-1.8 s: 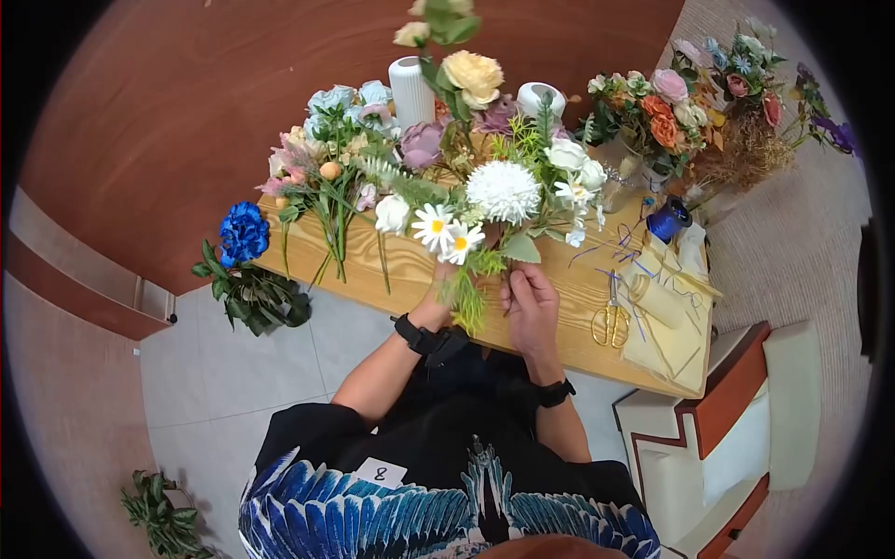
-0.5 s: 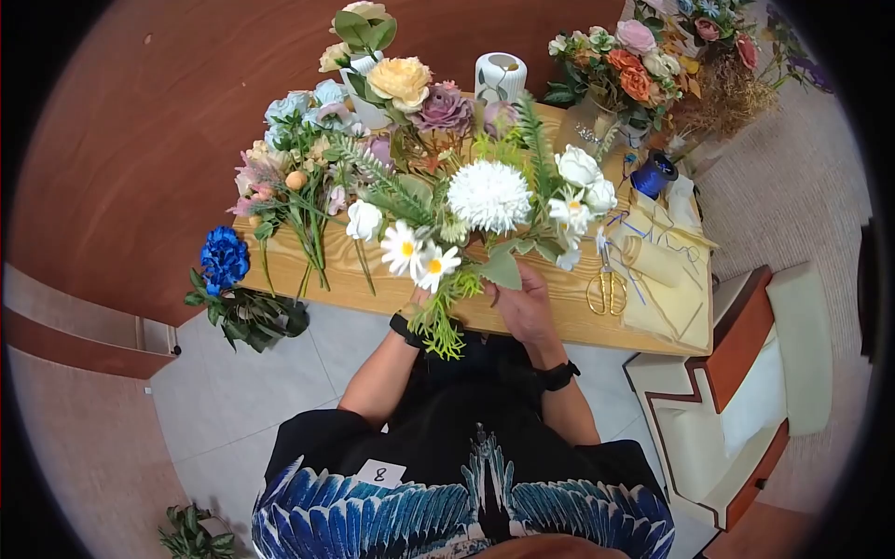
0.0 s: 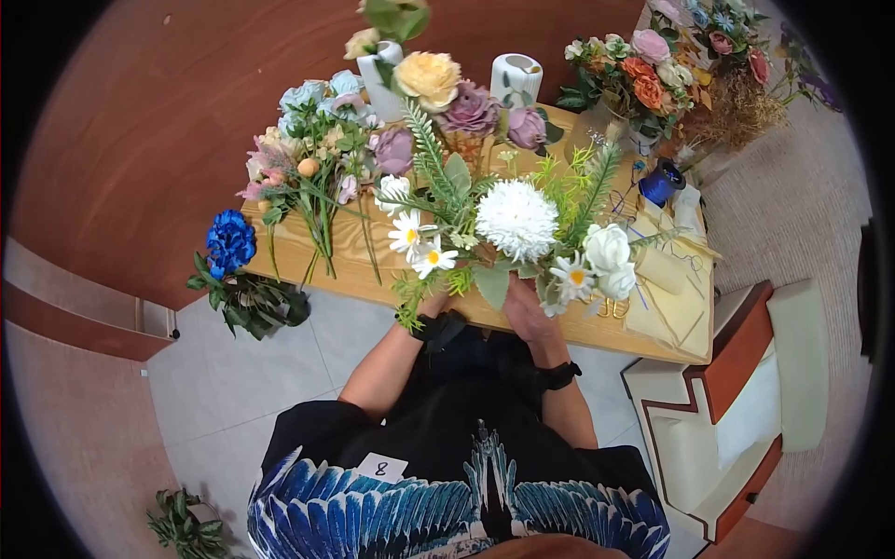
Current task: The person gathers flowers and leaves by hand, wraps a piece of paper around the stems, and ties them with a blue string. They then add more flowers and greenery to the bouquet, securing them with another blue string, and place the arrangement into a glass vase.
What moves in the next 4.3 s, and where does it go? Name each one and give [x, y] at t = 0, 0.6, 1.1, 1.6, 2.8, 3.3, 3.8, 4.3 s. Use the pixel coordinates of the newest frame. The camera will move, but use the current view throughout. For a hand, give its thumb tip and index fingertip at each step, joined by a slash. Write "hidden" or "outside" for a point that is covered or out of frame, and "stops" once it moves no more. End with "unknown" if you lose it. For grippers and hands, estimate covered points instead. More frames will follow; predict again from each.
white flower bunch with daisies and ferns: [509, 232] [480, 207] [480, 212] [519, 228] [497, 205] [589, 203] [496, 203] [522, 240]
yellow and purple rose bunch: [450, 112] [466, 116] [455, 117] [449, 114] [456, 124] [441, 122] [454, 120] [425, 111]
left hand: [459, 256]/[465, 249] [483, 245]/[487, 231] [488, 267]/[492, 230] [473, 256]/[476, 250] [485, 245]/[490, 238] [491, 214]/[496, 227] [485, 251]/[492, 244] [472, 195]/[479, 195]
right hand: [512, 279]/[509, 257] [499, 269]/[492, 252] [505, 273]/[498, 260] [528, 281]/[522, 279] [514, 261]/[522, 254] [550, 293]/[555, 261] [521, 269]/[517, 259] [537, 301]/[534, 293]

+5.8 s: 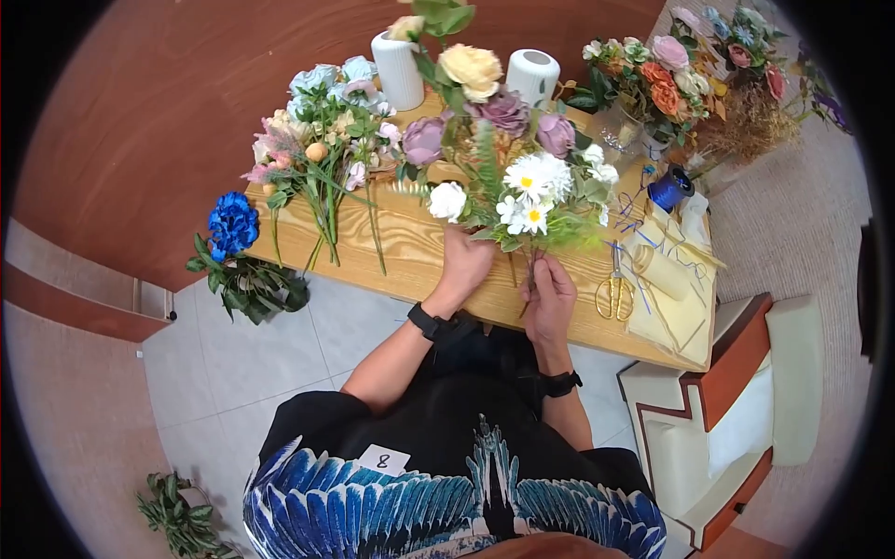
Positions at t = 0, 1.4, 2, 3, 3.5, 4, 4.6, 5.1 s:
white flower bunch with daisies and ferns: [526, 193] [508, 181] [507, 186] [525, 181] [503, 178] [485, 204] [514, 230] [534, 243]
yellow and purple rose bunch: [481, 109] [449, 105] [485, 112] [451, 111] [484, 112] [473, 113] [475, 119] [495, 127]
left hand: [495, 229]/[503, 221] [485, 221]/[482, 205] [500, 232]/[505, 225] [492, 223]/[496, 208] [502, 236]/[505, 227] [493, 245]/[505, 234] [491, 268]/[493, 247] [510, 269]/[518, 256]
right hand: [539, 264]/[534, 252] [529, 262]/[526, 251] [524, 253]/[522, 243] [538, 258]/[542, 251] [526, 251]/[531, 243] [529, 251]/[533, 242] [540, 252]/[551, 239] [555, 248]/[564, 240]

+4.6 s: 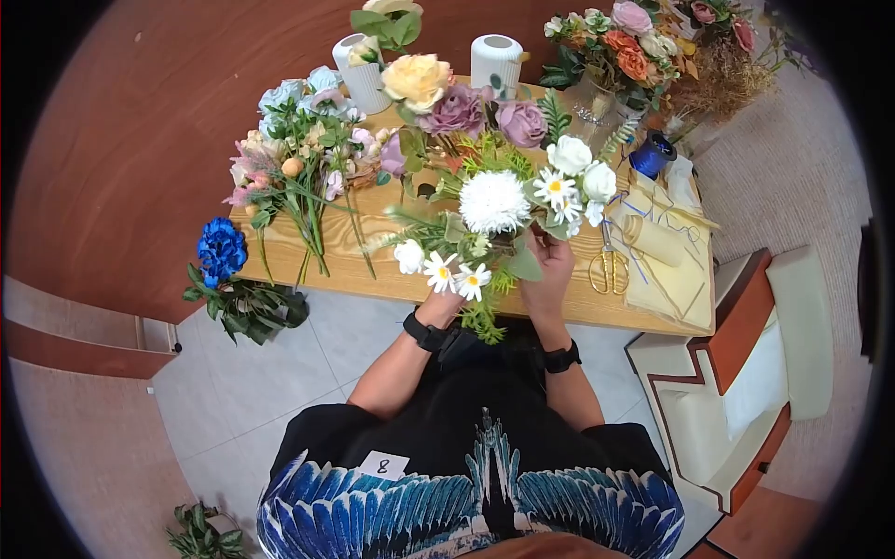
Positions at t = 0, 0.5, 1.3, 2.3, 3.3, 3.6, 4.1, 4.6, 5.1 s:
white flower bunch with daisies and ferns: [495, 217] [516, 227] [491, 200] [484, 200] [502, 207] [497, 204] [494, 205] [481, 200] [494, 194]
yellow and purple rose bunch: [442, 112] [460, 117] [447, 105] [457, 106] [495, 103] [479, 103] [480, 103] [457, 100] [476, 98]
left hand: [477, 258]/[477, 237] [495, 256]/[502, 243] [477, 227]/[484, 211] [473, 224]/[488, 211] [469, 224]/[479, 212] [467, 226]/[471, 213] [467, 218]/[474, 209] [466, 219]/[470, 209] [482, 215]/[482, 205]
right hand: [523, 236]/[533, 221] [537, 229]/[546, 220] [548, 205]/[536, 212] [595, 221]/[548, 184] [556, 200]/[544, 186] [554, 197]/[544, 193] [571, 194]/[548, 184] [586, 164]/[558, 159] [583, 151]/[566, 142]

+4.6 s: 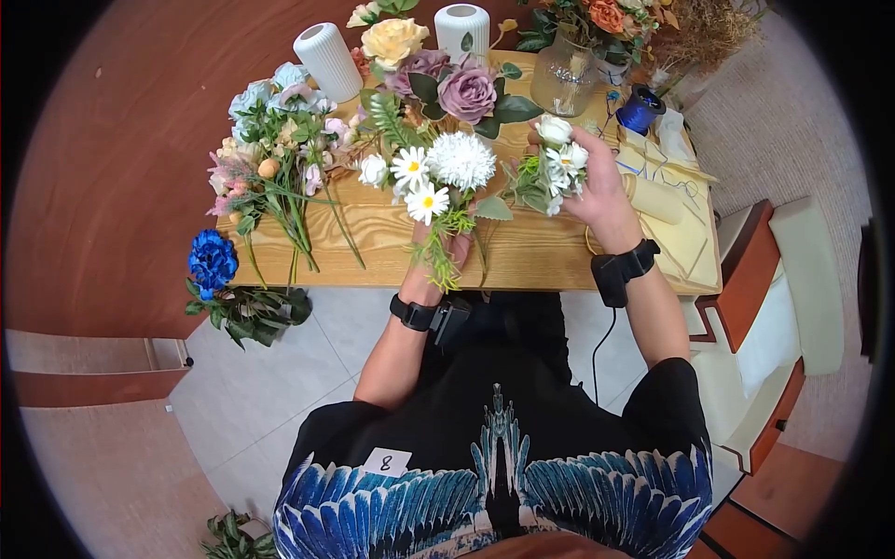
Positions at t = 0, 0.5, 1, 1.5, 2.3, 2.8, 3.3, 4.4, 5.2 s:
white flower bunch with daisies and ferns: [460, 175] [473, 167] [465, 172] [451, 156] [465, 138] [481, 137] [488, 123] [492, 141] [503, 128]
yellow and purple rose bunch: [422, 75] [441, 70] [436, 82] [429, 81] [444, 74] [439, 73] [442, 62] [445, 80] [458, 72]
left hand: [448, 197]/[452, 185] [463, 191]/[462, 180] [467, 210]/[474, 195] [481, 187]/[494, 178] [476, 192]/[488, 182] [472, 191]/[481, 182] [470, 181]/[481, 183] [477, 195]/[486, 195] [482, 192]/[489, 182]
right hand: [568, 124]/[536, 123] [563, 112]/[543, 104] [576, 104]/[549, 86] [558, 113]/[536, 88] [575, 104]/[536, 81] [577, 105]/[535, 93] [488, 226]/[498, 206] [491, 211]/[499, 193] [497, 211]/[500, 195]

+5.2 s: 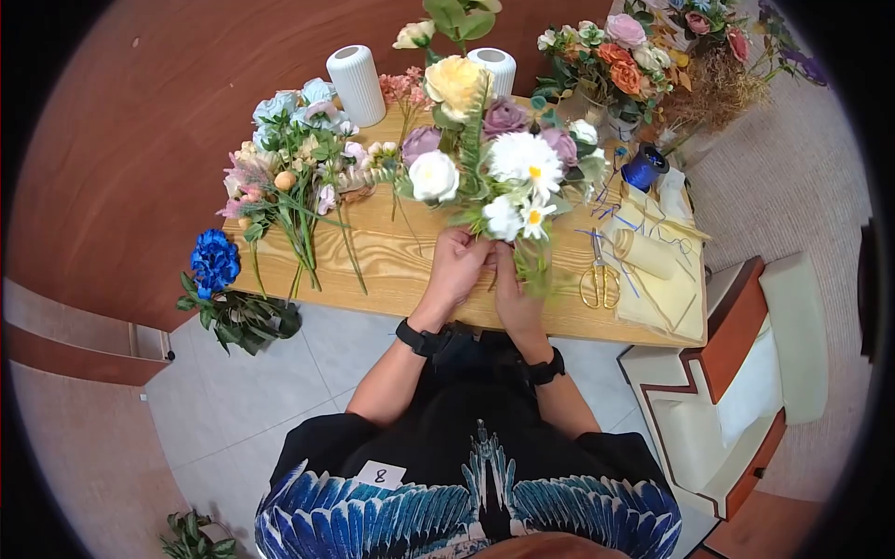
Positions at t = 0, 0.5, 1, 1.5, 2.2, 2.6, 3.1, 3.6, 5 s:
white flower bunch with daisies and ferns: [517, 177] [510, 182] [499, 183] [504, 175] [486, 176] [492, 176] [503, 168] [484, 161] [548, 160]
yellow and purple rose bunch: [484, 119] [488, 119] [469, 112] [472, 113] [453, 115] [462, 116] [471, 110] [464, 105] [526, 98]
right hand: [502, 255]/[507, 240] [501, 261]/[506, 249] [502, 263]/[505, 249] [501, 273]/[504, 249] [503, 262]/[513, 239] [499, 267]/[505, 241] [495, 262]/[492, 251] [496, 258]/[494, 248] [520, 248]/[503, 248]

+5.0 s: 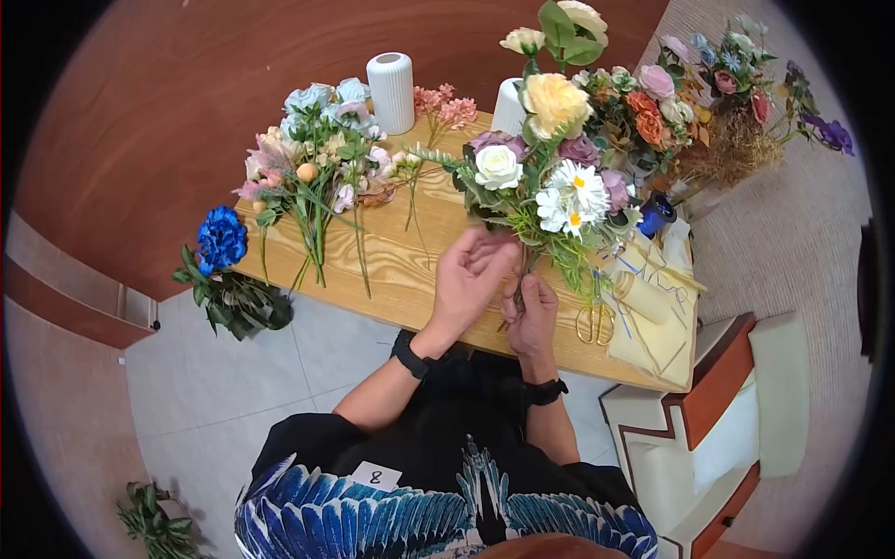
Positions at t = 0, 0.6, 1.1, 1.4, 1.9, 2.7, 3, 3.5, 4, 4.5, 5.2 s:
white flower bunch with daisies and ferns: [568, 196] [579, 217] [585, 222] [592, 221] [590, 222] [594, 219] [590, 211] [579, 207] [595, 230] [600, 248] [582, 238]
yellow and purple rose bunch: [557, 134] [569, 147] [588, 156] [596, 158] [592, 155] [583, 152] [569, 151] [555, 151] [577, 166] [563, 198] [541, 186]
left hand: [519, 257]/[516, 237] [536, 238]/[516, 210] [546, 245]/[543, 228] [546, 250]/[544, 230] [522, 225]/[529, 212] [511, 210]/[520, 196] [498, 200]/[515, 190] [485, 202]/[501, 198] [501, 223]/[513, 202] [519, 250]/[525, 209] [498, 233]/[505, 195]
right hand: [529, 276]/[513, 273] [539, 283]/[525, 282] [549, 285]/[536, 281] [558, 285]/[541, 291] [551, 286]/[535, 281] [549, 286]/[531, 283] [548, 286]/[527, 284] [541, 287]/[522, 284] [547, 289]/[527, 287] [536, 296]/[527, 289] [533, 292]/[521, 289]

